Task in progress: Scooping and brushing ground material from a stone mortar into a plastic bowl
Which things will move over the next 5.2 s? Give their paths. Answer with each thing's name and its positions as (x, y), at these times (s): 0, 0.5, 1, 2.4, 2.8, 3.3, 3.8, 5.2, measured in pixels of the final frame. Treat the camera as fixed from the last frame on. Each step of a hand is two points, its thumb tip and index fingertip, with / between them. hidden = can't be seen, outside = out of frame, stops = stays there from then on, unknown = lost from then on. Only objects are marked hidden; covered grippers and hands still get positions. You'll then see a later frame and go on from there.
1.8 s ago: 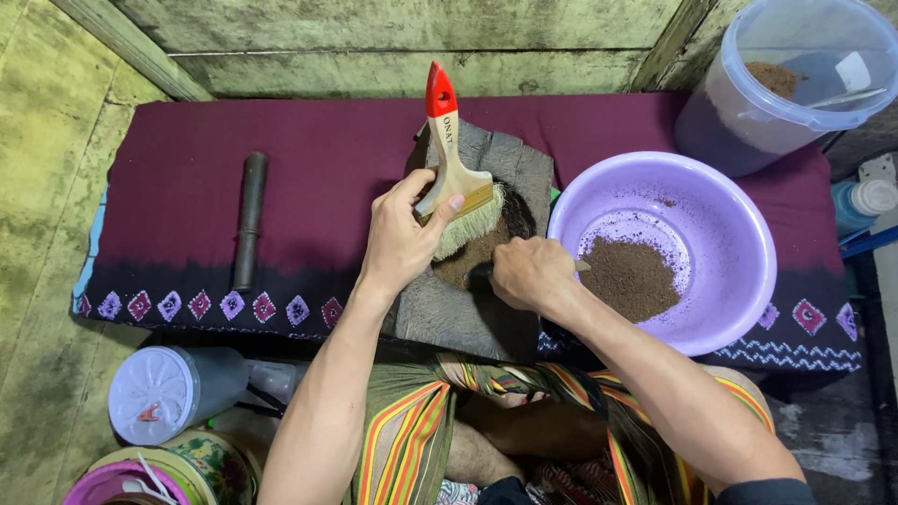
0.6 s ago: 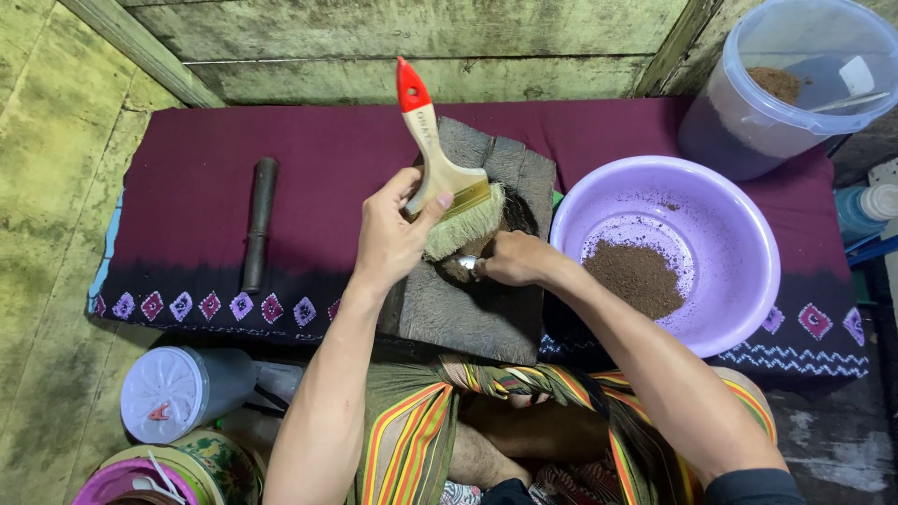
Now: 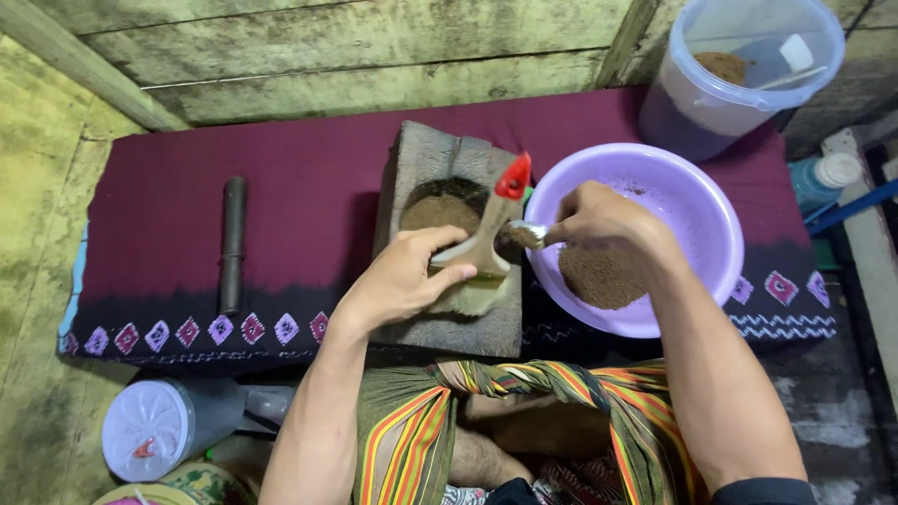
wooden paintbrush with red tip: (484, 245) (567, 214) (648, 232) (329, 193) (337, 181) (346, 185) (384, 183) (390, 183)
metal spoon: (540, 233) (689, 250) (744, 221) (470, 186) (444, 209) (446, 203) (432, 239) (441, 215)
left hand: (470, 269)/(473, 247) (563, 239)/(552, 211) (697, 254)/(648, 230) (372, 209)/(320, 190) (374, 203)/(335, 173) (373, 202)/(346, 173) (393, 206)/(380, 178) (396, 207)/(386, 174)
right hand: (547, 243)/(564, 242) (706, 258)/(715, 260) (774, 236)/(754, 223) (485, 213)/(482, 205) (453, 216)/(464, 220) (450, 209)/(464, 208) (443, 235)/(447, 240) (460, 214)/(454, 205)

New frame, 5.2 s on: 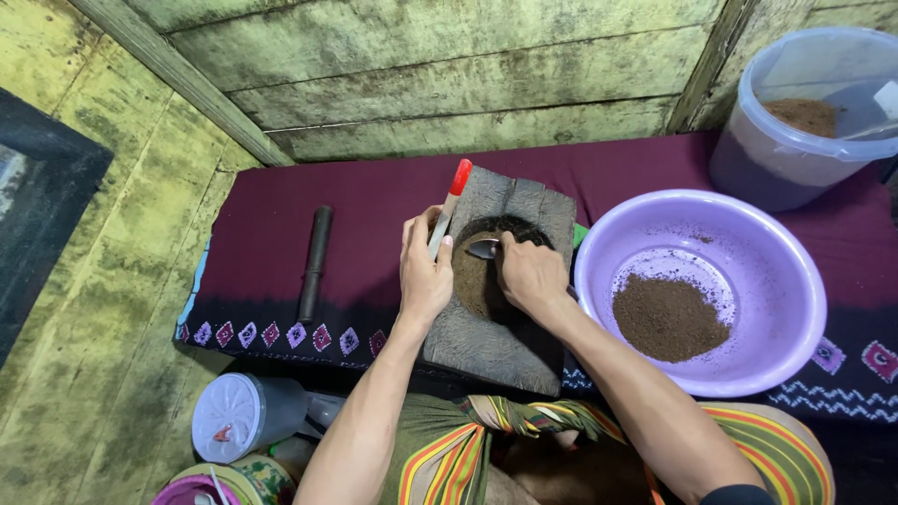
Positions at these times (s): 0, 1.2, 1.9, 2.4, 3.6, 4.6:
metal spoon: (495, 250) (488, 294) (486, 267) (492, 273) (505, 245) (497, 269)
right hand: (513, 251)/(509, 241) (503, 284)/(483, 278) (505, 270)/(495, 260) (511, 271)/(493, 263) (521, 255)/(516, 241) (513, 269)/(504, 268)

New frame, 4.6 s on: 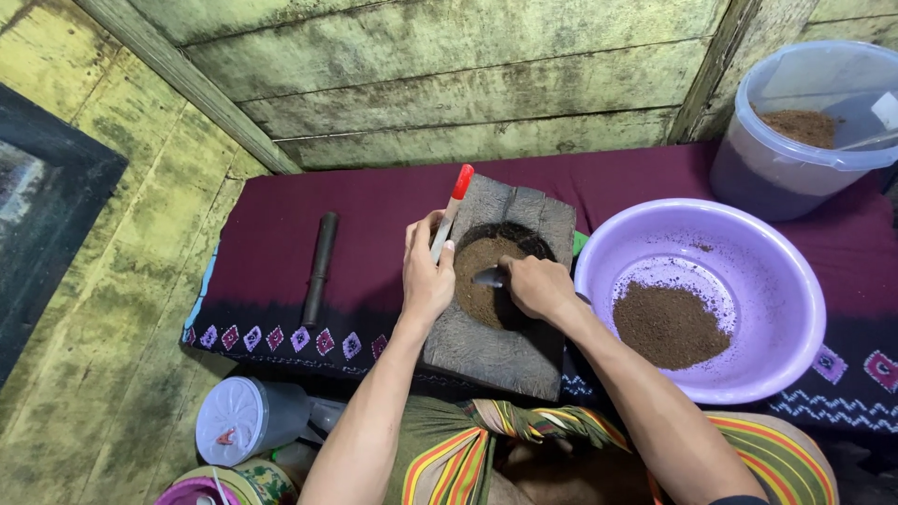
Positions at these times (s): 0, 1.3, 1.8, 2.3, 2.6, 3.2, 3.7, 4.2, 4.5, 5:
metal spoon: (501, 278) (490, 296) (488, 294) (493, 298) (490, 286) (486, 303) (494, 295) (497, 285) (492, 287) (488, 299)
right hand: (517, 277)/(509, 277) (493, 292)/(486, 291) (496, 289)/(486, 291) (494, 303)/(490, 304) (499, 291)/(487, 287) (495, 306)/(484, 302) (504, 294)/(497, 293) (511, 283)/(494, 280) (504, 283)/(492, 280) (498, 297)/(488, 295)

